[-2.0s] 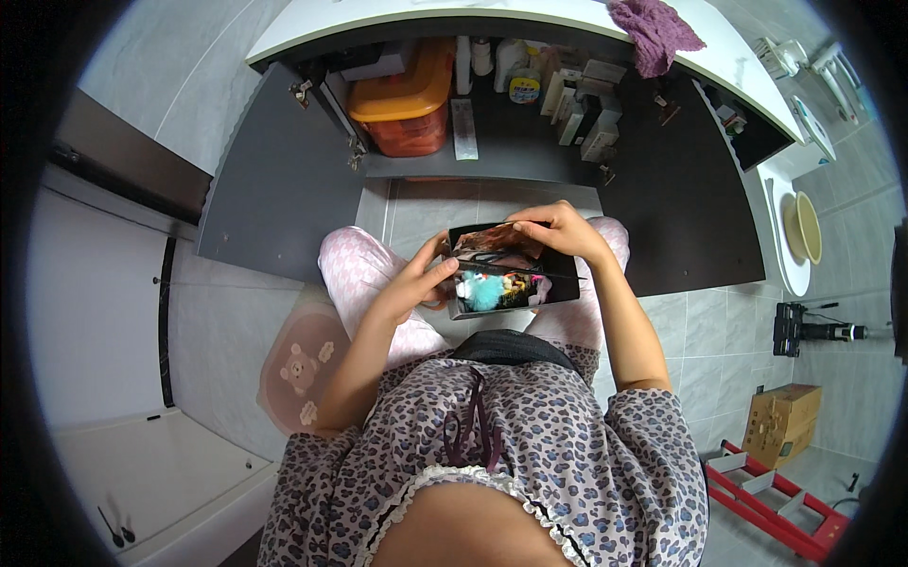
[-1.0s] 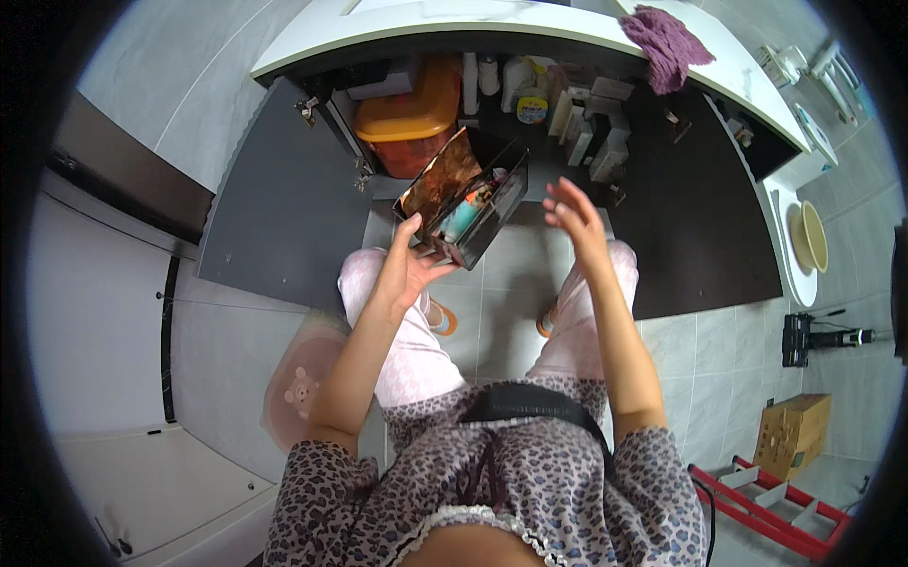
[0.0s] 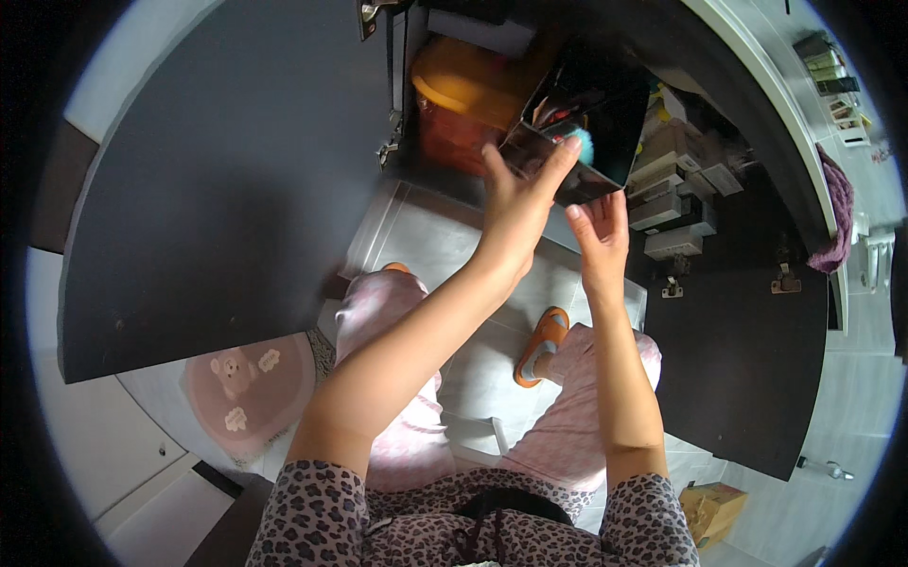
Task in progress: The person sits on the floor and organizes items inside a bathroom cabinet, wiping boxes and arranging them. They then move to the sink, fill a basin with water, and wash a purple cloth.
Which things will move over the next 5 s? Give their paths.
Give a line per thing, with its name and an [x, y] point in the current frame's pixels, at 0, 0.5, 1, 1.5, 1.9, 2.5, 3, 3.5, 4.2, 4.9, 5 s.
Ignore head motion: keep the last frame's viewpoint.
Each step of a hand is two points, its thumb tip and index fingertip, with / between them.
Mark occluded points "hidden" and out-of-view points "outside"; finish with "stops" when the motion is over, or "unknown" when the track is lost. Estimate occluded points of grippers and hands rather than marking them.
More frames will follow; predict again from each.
black box with hair accessories: [579, 125] [576, 78] [568, 55] [567, 48] [565, 55] stops
empty black box: hidden hidden hidden hidden [721, 35] [721, 35] [704, 25] outside [887, 245] [631, 228] [626, 219]
left hand: [570, 147]/[528, 137] [552, 96]/[539, 96] [548, 63]/[540, 68] [546, 77]/[511, 51] [526, 94]/[510, 80] [561, 97]/[537, 35] [490, 59]/[457, 7] [497, 68]/[467, 16] [499, 35]/outside [625, 209]/[557, 190] [622, 212]/[566, 196]
right hand: [568, 209]/[604, 165] [596, 119]/[603, 106] [591, 85]/[598, 73] [577, 77]/[593, 67] [564, 134]/[591, 118] [795, 68]/[790, 62] [729, 60]/[736, 53] [766, 46]/[777, 51] [840, 340]/[846, 324] [643, 277]/[660, 280] [630, 268]/[647, 269]

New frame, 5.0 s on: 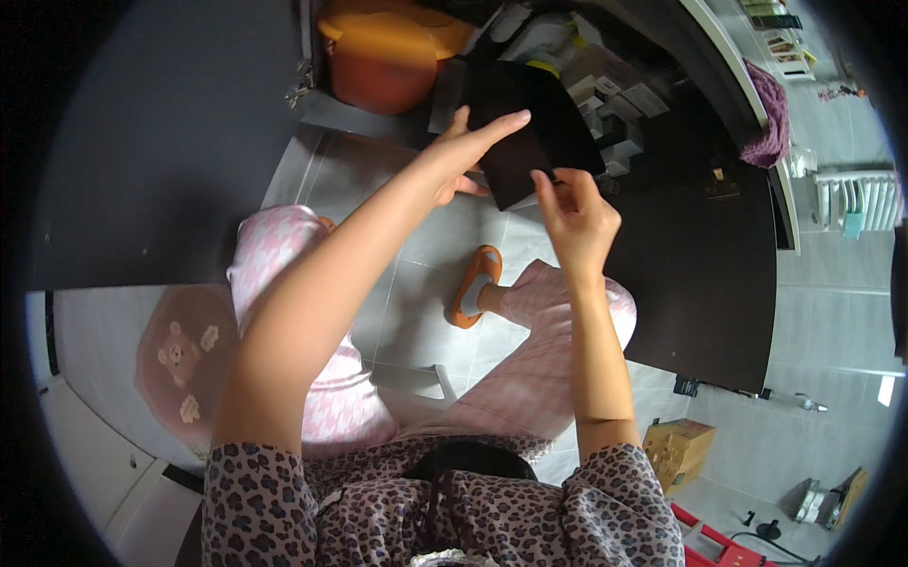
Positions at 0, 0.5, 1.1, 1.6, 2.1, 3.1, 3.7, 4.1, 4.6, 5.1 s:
empty black box: [532, 130] [552, 109] [546, 130] [601, 137] [648, 140] [639, 137] [651, 134] [651, 139] [630, 125] [563, 141]
left hand: [525, 122]/[474, 120] [521, 98]/[498, 100] [516, 110]/[501, 122] [574, 103]/[566, 120] [637, 105]/[611, 97] [605, 95]/[591, 106] [649, 117]/[618, 107] [631, 120]/[601, 117] [609, 118]/[587, 112] [543, 131]/[514, 134]
right hand: [540, 177]/[559, 178] [618, 157]/[625, 147] [610, 153]/[571, 153] [668, 176]/[625, 161] [638, 189]/[620, 179] [627, 176]/[623, 173] [644, 171]/[639, 166] [633, 182]/[630, 180] [639, 195]/[632, 190] [621, 159]/[589, 147]

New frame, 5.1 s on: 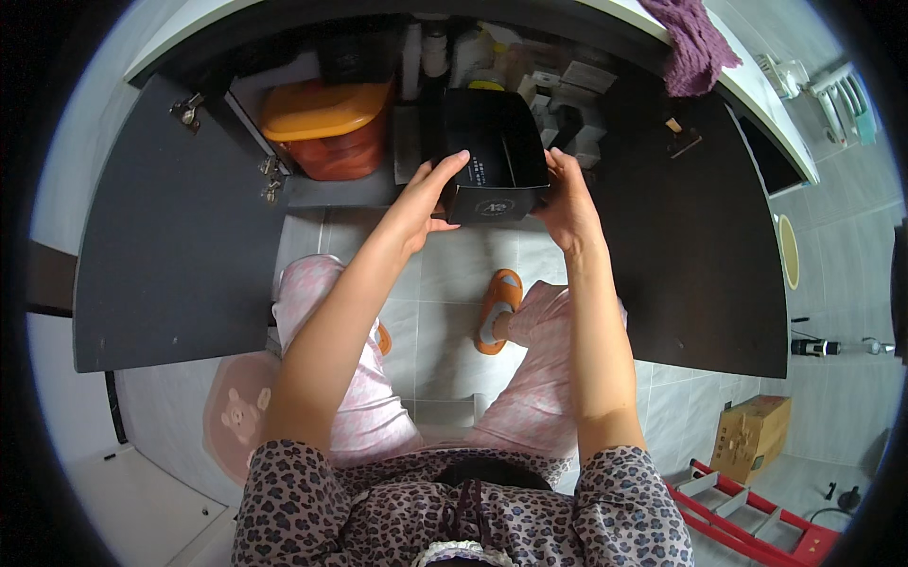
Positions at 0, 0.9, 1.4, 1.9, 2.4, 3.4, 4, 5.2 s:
empty black box: [492, 156] [383, 213] [458, 213] [459, 117] [430, 107] stops
plastic pack of white tissues: hidden hidden hidden hidden hidden hidden [704, 357] [663, 268]
dark ribbed cabinet door with gold handle: [698, 248] [698, 248] [698, 248] [698, 248] [698, 248] [698, 248] [698, 248] [701, 286]
left hand: [463, 156]/[457, 164] [335, 213]/[347, 218] [435, 219]/[422, 236] [441, 128]/[402, 147] [413, 114]/[402, 116] [400, 145]/[405, 135] [570, 297]/[581, 265] [760, 397]/[771, 331]
right hand: [559, 150]/[534, 150] [445, 199]/[430, 180] [494, 185]/[516, 205] [494, 130]/[506, 127] [469, 111]/[468, 112] [483, 210]/[483, 192] [556, 350]/[553, 327] [665, 262]/[655, 267]

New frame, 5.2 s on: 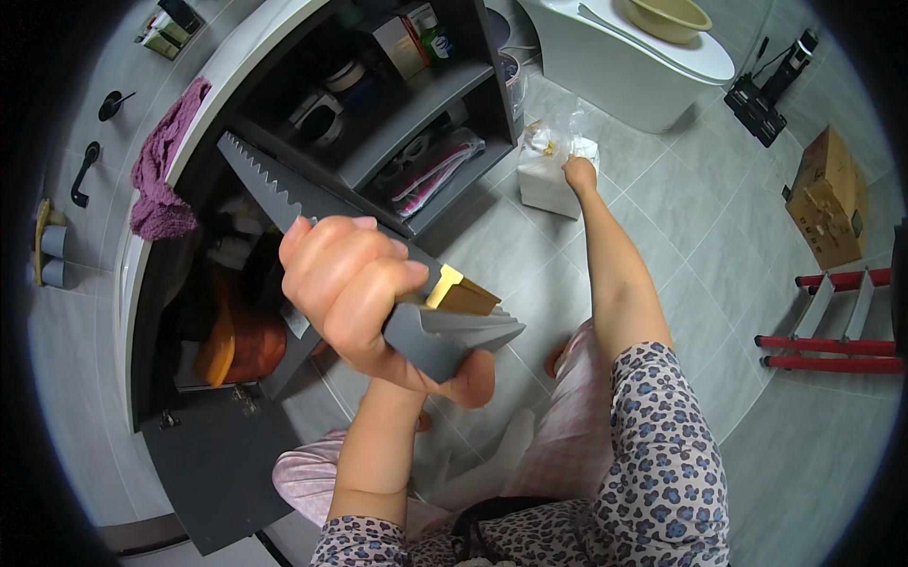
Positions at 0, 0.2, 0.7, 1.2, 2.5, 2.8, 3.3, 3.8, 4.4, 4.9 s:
plastic pack of white tissues: [553, 170] [554, 174] [552, 180] [581, 296] [384, 484] [342, 467] [248, 361] [281, 271] [307, 243] [303, 252]
dark ribbed cabinet door with gold handle: [390, 269] [391, 274] [387, 264] [455, 276] [379, 226] stops
left hand: [508, 394]/[410, 269] [493, 373]/[403, 263] [502, 375]/[404, 259] [488, 254]/[422, 205] [405, 451]/[373, 397] [347, 435]/[310, 393] [324, 361]/[312, 349] [355, 286]/[319, 302] [339, 311]/[330, 294] [328, 309]/[332, 304]
right hand: [565, 155]/[567, 167] [557, 173]/[573, 161] [554, 202]/[561, 196] [601, 265]/[612, 256] [406, 446]/[407, 441] [330, 419]/[324, 412] [206, 353]/[189, 346] [257, 262]/[247, 236] [360, 273]/[359, 245] [355, 275]/[350, 254]

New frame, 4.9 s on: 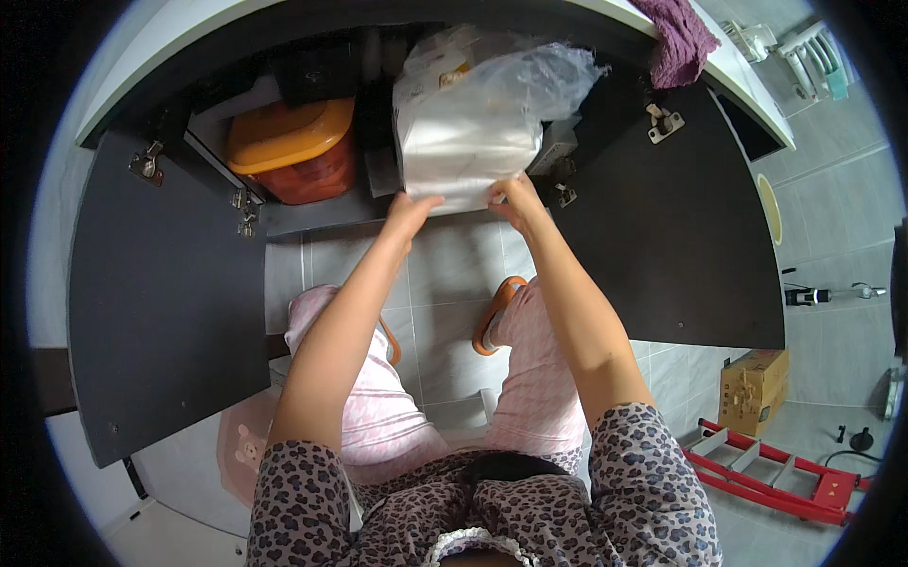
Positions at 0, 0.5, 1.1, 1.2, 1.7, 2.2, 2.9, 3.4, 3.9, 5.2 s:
plastic pack of white tissues: [468, 130] [452, 120] [461, 121] [455, 122] [456, 133] stops
purple cloth: [678, 38] [678, 38] [678, 38] [678, 38] [678, 38] [678, 38] [637, 15] [641, 60] [711, 417] [682, 341]
dark ribbed cabinet door with gold handle: [167, 291] [167, 291] [167, 291] [167, 291] [167, 291] [167, 291] [167, 291] [163, 291] [228, 269] [260, 123]
left hand: [447, 197]/[428, 192] [418, 170]/[404, 172] [453, 112]/[475, 85] [453, 110]/[470, 84] [463, 82]/[450, 51] [429, 49]/[411, 40] [266, 370]/[242, 348] [117, 402]/[106, 385] [218, 341]/[193, 325] [387, 58]/[355, 53]
right hand: [496, 192]/[496, 170] [480, 170]/[488, 150] [501, 104]/[491, 73] [492, 91]/[484, 59] [472, 57]/[477, 44] [502, 44]/[511, 41] outside [647, 42]/[650, 22] [783, 423]/[774, 385] [738, 319]/[750, 291]

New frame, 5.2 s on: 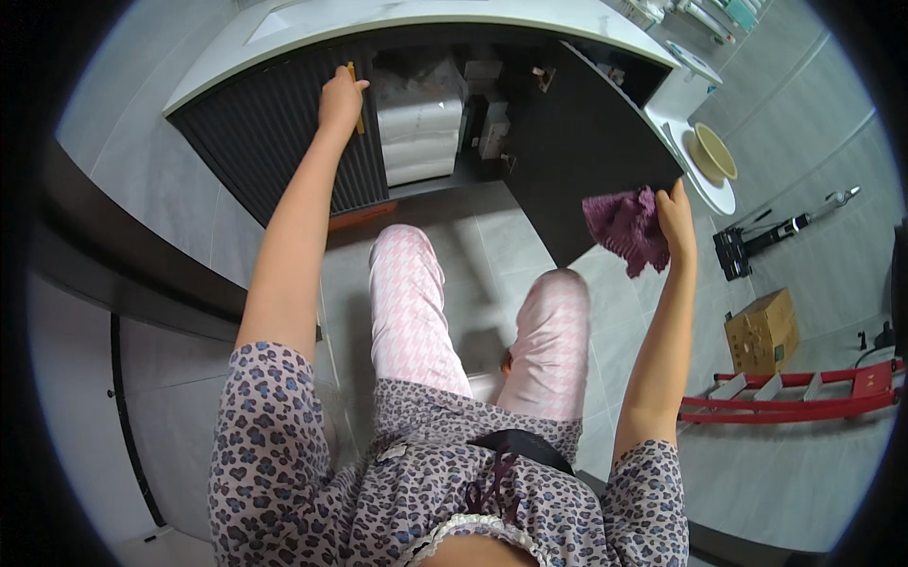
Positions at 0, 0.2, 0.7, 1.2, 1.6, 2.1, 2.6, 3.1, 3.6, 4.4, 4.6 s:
purple cloth: [627, 227] [602, 230] [414, 149] [398, 131] [398, 128] [464, 4] [438, 15] [436, 33] [470, 73] [458, 51] [561, 55]
dark ribbed cabinet door with gold handle: [589, 149] [562, 158] [481, 114] [463, 96] [464, 98] [455, 105] [455, 105] hidden hidden hidden hidden
left hand: [369, 79]/[348, 79] [359, 82]/[341, 81] [325, 137]/[324, 125] [340, 186]/[345, 177] [347, 187]/[349, 176] [334, 28]/[339, 16] [345, 16]/[331, 30] [356, 27]/[344, 25] [340, 46]/[336, 36] outside outside
right hand: [663, 191]/[667, 170] [625, 194]/[627, 172] [408, 95]/[426, 97] [394, 73]/[410, 73] [393, 72]/[409, 72] outside [413, 3]/[421, 10] [438, 20]/[427, 2] [508, 57]/[500, 45] [475, 46]/[460, 18] [577, 56]/[574, 30]

